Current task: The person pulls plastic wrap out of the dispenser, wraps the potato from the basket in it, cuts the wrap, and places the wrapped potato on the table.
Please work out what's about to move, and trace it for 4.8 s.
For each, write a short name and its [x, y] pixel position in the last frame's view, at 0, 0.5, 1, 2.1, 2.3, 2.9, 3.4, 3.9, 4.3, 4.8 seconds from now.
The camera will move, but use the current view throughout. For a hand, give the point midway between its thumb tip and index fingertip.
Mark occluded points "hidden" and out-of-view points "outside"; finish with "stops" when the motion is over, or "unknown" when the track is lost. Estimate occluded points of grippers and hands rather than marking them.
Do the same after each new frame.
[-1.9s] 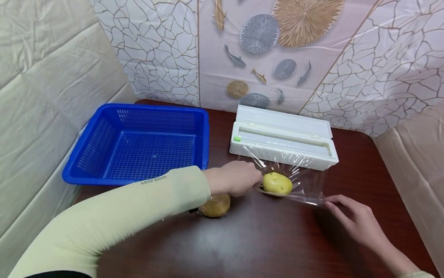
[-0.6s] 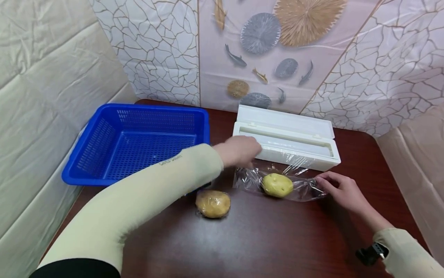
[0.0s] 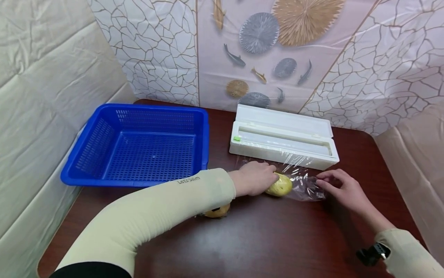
yellow potato: [280, 185] [281, 185] [280, 184] [280, 177] [279, 174] stops
sheet of clear plastic wrap: [287, 183] [288, 182] [286, 179] [285, 175] stops
left hand: [274, 181] [275, 181] [278, 180] [276, 179] [276, 177] [277, 169] [276, 170] [276, 167] [276, 169] [276, 172]
right hand: [321, 179] [306, 181] [291, 184] [289, 177] [290, 176] [288, 173] [290, 172] [291, 172] [290, 174] [292, 177]

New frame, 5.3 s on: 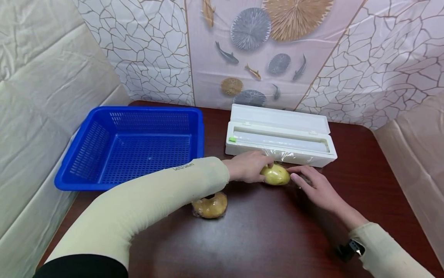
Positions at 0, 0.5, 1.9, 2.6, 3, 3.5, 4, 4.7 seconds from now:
sheet of clear plastic wrap: [279, 171] [278, 174] [270, 181] stops
left hand: [272, 173] [270, 175] [263, 166] [237, 136] [242, 142] stops
right hand: [292, 173] [292, 172] [284, 172] [264, 147] [248, 141] [242, 140] stops

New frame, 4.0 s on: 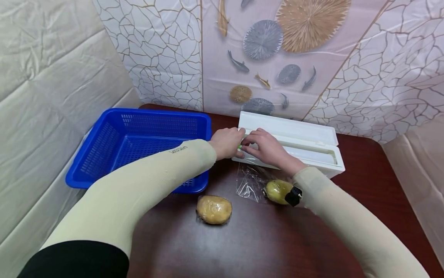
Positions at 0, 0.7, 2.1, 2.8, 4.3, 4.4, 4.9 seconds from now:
sheet of clear plastic wrap: [273, 188] [273, 188] [273, 188] [273, 188] [282, 182] stops
green slide cutter of the wrap dispenser: [240, 147] [242, 145] [339, 165] hidden [340, 163] stops
left hand: [247, 148] [247, 147] [247, 147] [247, 146] [252, 160] stops
right hand: [246, 148] [249, 148] [343, 164] [329, 163] [334, 180] [332, 176] [334, 172]

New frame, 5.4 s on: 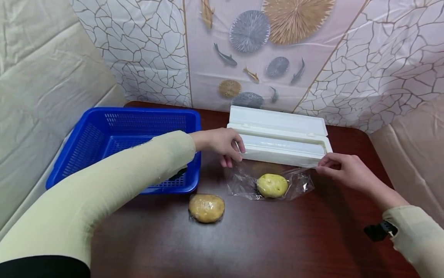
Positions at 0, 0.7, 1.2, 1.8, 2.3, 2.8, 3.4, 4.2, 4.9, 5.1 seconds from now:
sheet of clear plastic wrap: [273, 179] [274, 180] [277, 182] [278, 182] [279, 183] [280, 185] stops
left hand: [247, 157] [258, 170] [262, 178] [262, 177] [259, 173] [261, 178] [254, 187] [264, 177] [269, 180] [270, 182]
right hand: [322, 169] [321, 169] [321, 171] [323, 172] [325, 181] [325, 191] [321, 201] [312, 194] [291, 186] [290, 185]

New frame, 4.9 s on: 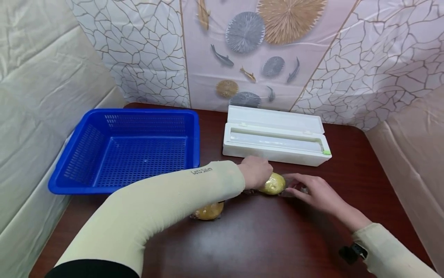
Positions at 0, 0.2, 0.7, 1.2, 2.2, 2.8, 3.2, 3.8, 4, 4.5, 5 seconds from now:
sheet of clear plastic wrap: [277, 185] [276, 185] [273, 189] [268, 195] [268, 196] [268, 196] [269, 196] [268, 196] [268, 195] [269, 195] [267, 199]
left hand: [266, 177] [267, 180] [272, 188] [269, 196] stops
right hand: [288, 183] [287, 182] [283, 176] [275, 175] [288, 179] [284, 169] [286, 168] [283, 163] [285, 161] [282, 157] [278, 175]

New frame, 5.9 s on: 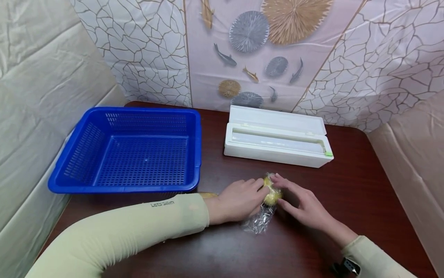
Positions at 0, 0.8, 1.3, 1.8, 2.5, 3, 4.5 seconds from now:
sheet of clear plastic wrap: [267, 203] [268, 203] [268, 203] [273, 192] [275, 191] [273, 189] [269, 188]
left hand: [268, 196] [272, 190] [273, 188] [274, 196] [271, 192] [274, 189] [273, 195]
right hand: [279, 192] [281, 196] [283, 198] [284, 180] [288, 184] [288, 190] [289, 191]

